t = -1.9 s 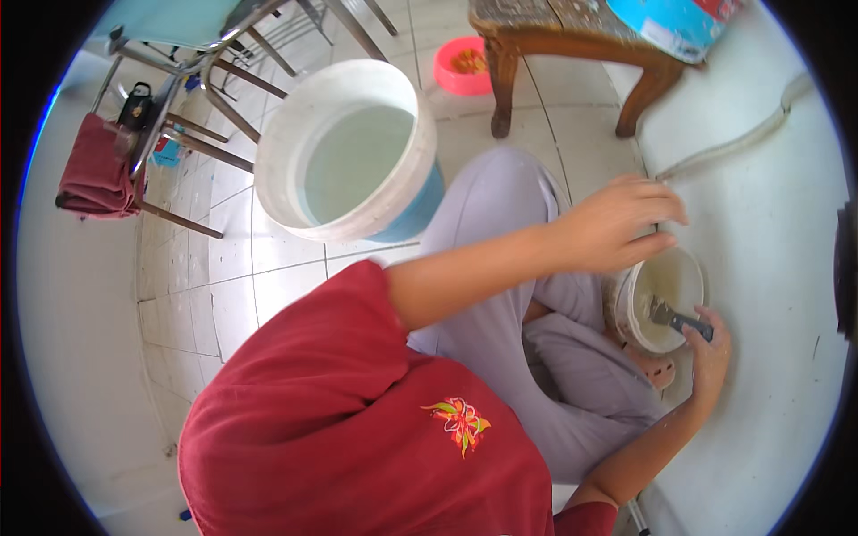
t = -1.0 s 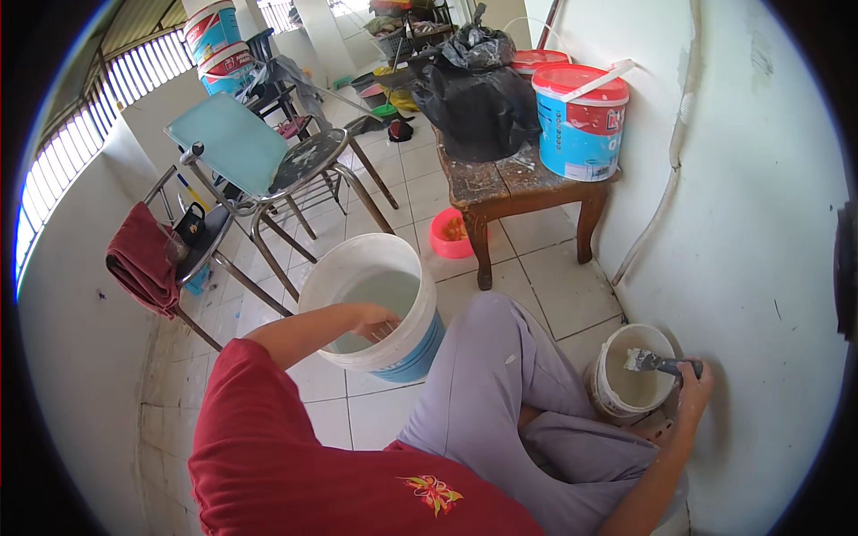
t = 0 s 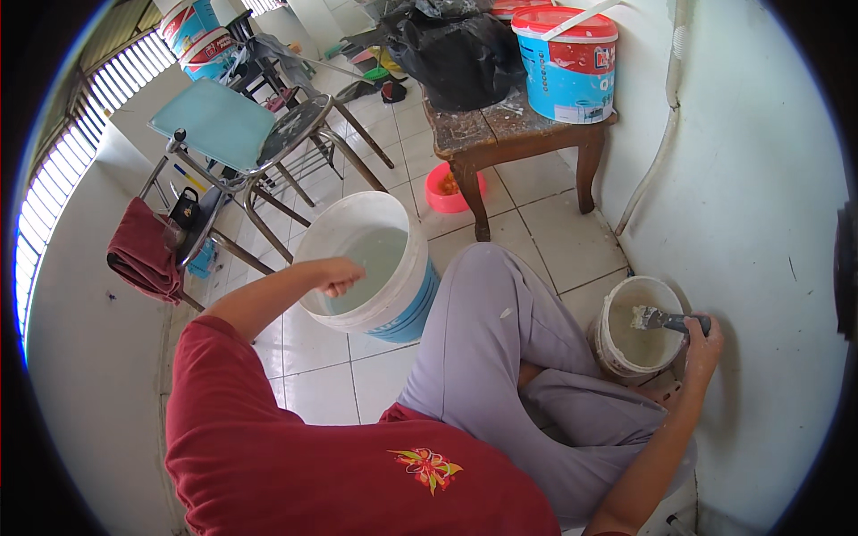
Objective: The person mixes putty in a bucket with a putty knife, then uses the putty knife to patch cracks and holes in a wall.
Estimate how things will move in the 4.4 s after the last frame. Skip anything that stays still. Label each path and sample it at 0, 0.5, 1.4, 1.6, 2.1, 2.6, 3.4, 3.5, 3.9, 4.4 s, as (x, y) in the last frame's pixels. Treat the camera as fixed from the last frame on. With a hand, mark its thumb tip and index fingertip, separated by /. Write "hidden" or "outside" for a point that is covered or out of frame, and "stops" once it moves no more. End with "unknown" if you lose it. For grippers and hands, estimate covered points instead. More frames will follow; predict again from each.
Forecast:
left hand: (364, 279)/(348, 275) (409, 255)/(397, 262) (367, 236)/(347, 235) (366, 217)/(345, 217) (600, 196)/(561, 189) (653, 327)/(646, 329) (421, 198)/(425, 211) (383, 228)/(386, 241) (398, 286)/(397, 294) (362, 253)/(345, 257)

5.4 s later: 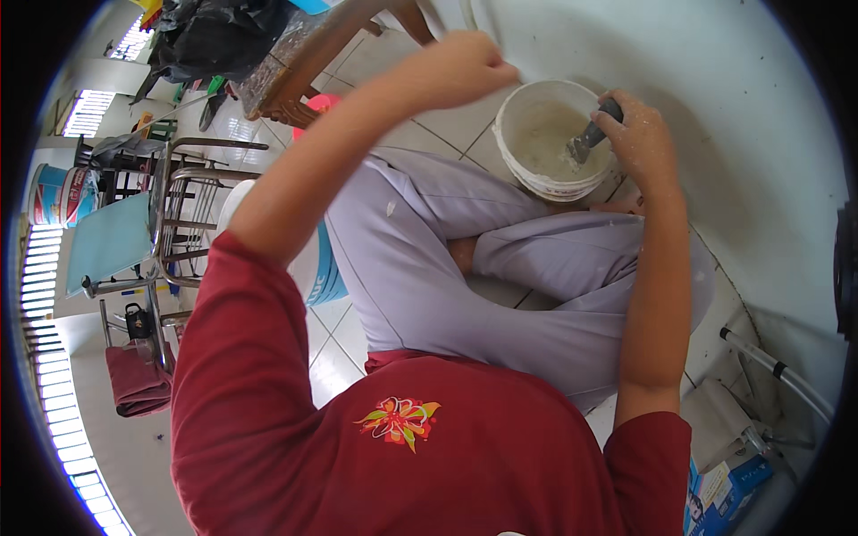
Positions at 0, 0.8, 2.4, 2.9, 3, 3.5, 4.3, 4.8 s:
putty knife with dark handle: (593, 134) (595, 140) (577, 175) (567, 179) (569, 178) (566, 174) (589, 185) (567, 141)
small white putty bucket: (556, 141) (562, 145) (581, 163) (576, 155) (576, 157) (582, 157) (566, 149) (565, 155)
left hand: (510, 71)/(474, 78) (509, 122)/(511, 99) (529, 148)/(545, 109) (525, 140)/(540, 105) (525, 142)/(541, 107) (531, 136)/(547, 105) (522, 134)/(536, 102) (519, 132)/(530, 100)
right hand: (597, 114)/(605, 108) (602, 125)/(608, 124) (582, 182)/(589, 185) (575, 184)/(580, 184) (577, 182)/(581, 182) (577, 182)/(588, 184) (600, 160)/(605, 159) (573, 114)/(579, 115)

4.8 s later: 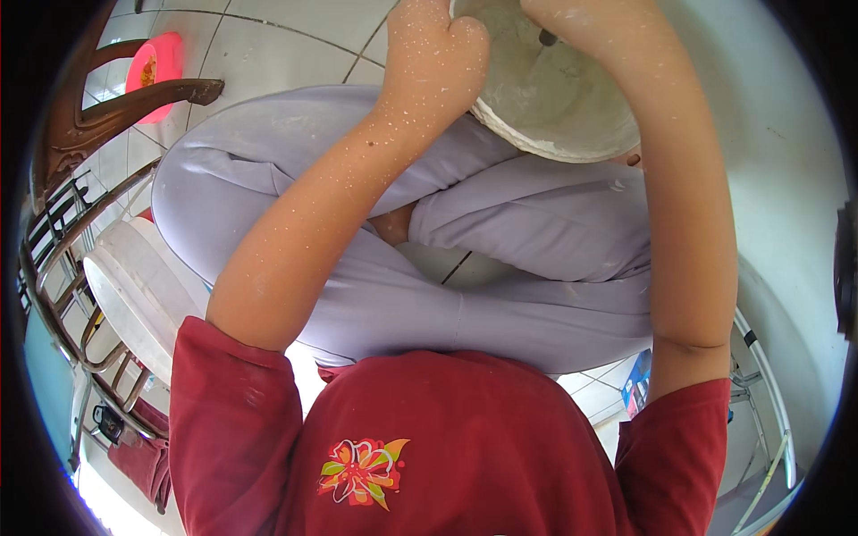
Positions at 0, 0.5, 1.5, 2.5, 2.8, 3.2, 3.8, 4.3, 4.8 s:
putty knife with dark handle: (547, 38) (539, 33) (544, 41) (684, 125) (693, 169) (744, 179) (684, 136) (781, 145) (716, 153)
small white putty bucket: (554, 70) (556, 71) (561, 80) (572, 50) (573, 52) (571, 47) (573, 48) (577, 51) (597, 101)
left hand: (461, 24)/outside (459, 20)/outside (466, 15)/outside (497, 6)/outside (494, 2)/outside (500, 0)/outside (496, 2)/outside (514, 8)/outside (568, 46)/outside
right hand: outside (553, 5)/(559, 5) (568, 32)/(574, 16) (703, 182)/(696, 144) (704, 225)/(703, 185) (737, 220)/(753, 180) (693, 179)/(686, 129) (775, 193)/(780, 147) (734, 177)/(728, 136)

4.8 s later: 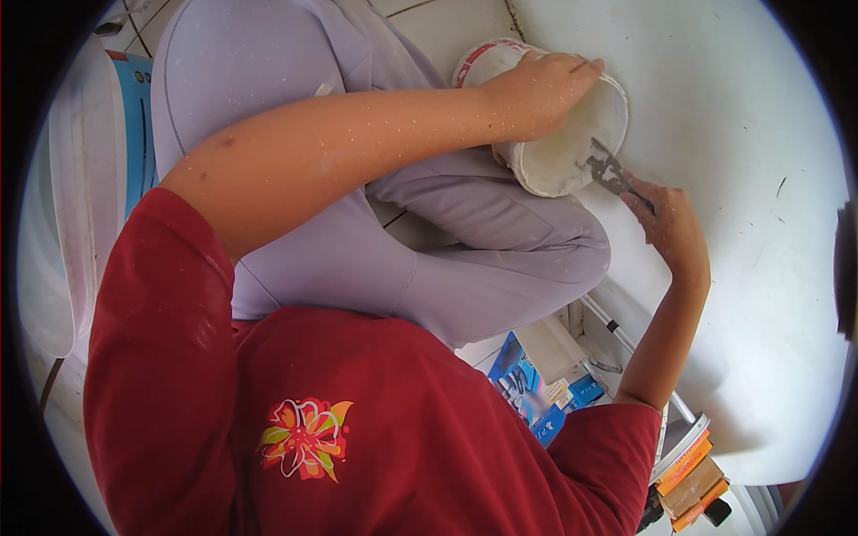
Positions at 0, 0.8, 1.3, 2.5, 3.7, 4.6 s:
putty knife with dark handle: (617, 178) (614, 188) (568, 155) (525, 87) (533, 101) (527, 113)
small white putty bucket: (556, 127) (558, 122) (553, 103) (550, 97) (547, 104) (536, 104)
left hand: (557, 90)/(600, 65) (585, 76)/(590, 66) (568, 28)/(547, 33) (560, 22)/(539, 25) (564, 22)/(545, 23) (555, 20)/(544, 26)
right hand: (627, 193)/(627, 171) (605, 215)/(615, 195) (550, 178)/(571, 170) (536, 84)/(531, 88) (555, 96)/(556, 102) (551, 106)/(551, 105)

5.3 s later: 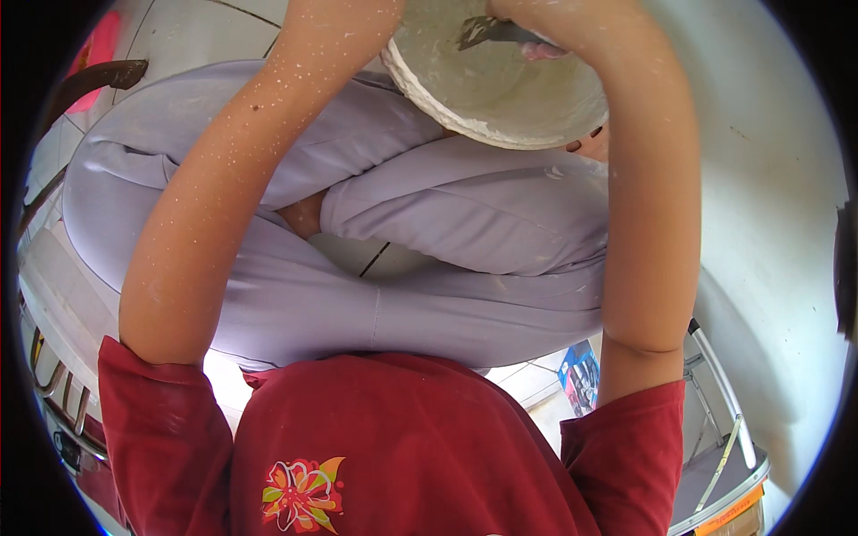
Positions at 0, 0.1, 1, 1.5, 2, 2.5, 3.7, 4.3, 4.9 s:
putty knife with dark handle: (504, 31) (510, 26) (520, 38) (525, 40) (512, 36) (511, 37) (529, 28) (528, 38) (484, 23)
right hand: (520, 13)/(530, 16) (519, 12)/(532, 19) (533, 18)/(547, 26) (532, 15)/(546, 25) (531, 12)/(542, 14) (529, 9)/(540, 19) (547, 4)/(549, 19) (544, 15)/(547, 21) (525, 13)/(530, 25)

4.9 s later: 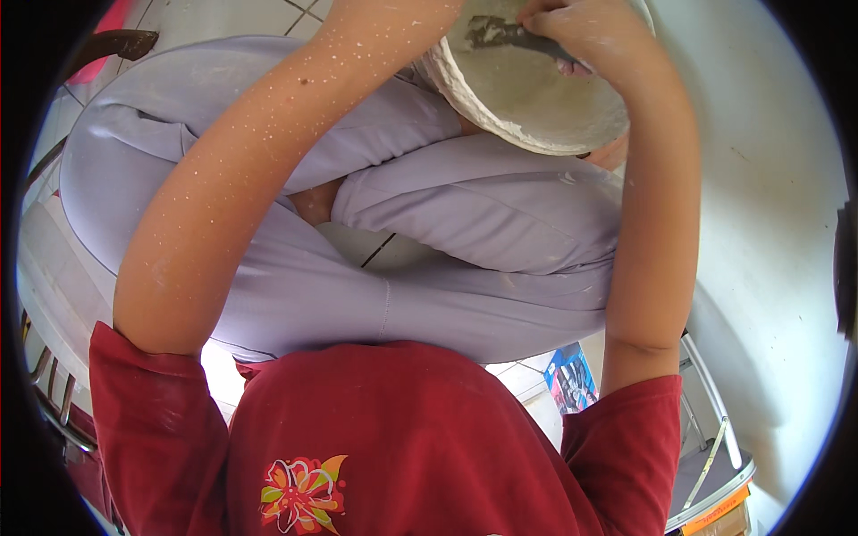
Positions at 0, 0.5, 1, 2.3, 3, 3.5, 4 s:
putty knife with dark handle: (524, 38) (564, 84) (764, 221) hidden hidden hidden hidden
small white putty bucket: (539, 62) (550, 57) (567, 47) (563, 50) (564, 53) (553, 36) outside
left hand: outside outside outside (545, 16)/outside (548, 22)/outside outside outside
right hand: (563, 34)/(565, 45) (578, 76)/(587, 75) (746, 279)/(737, 241) unknown

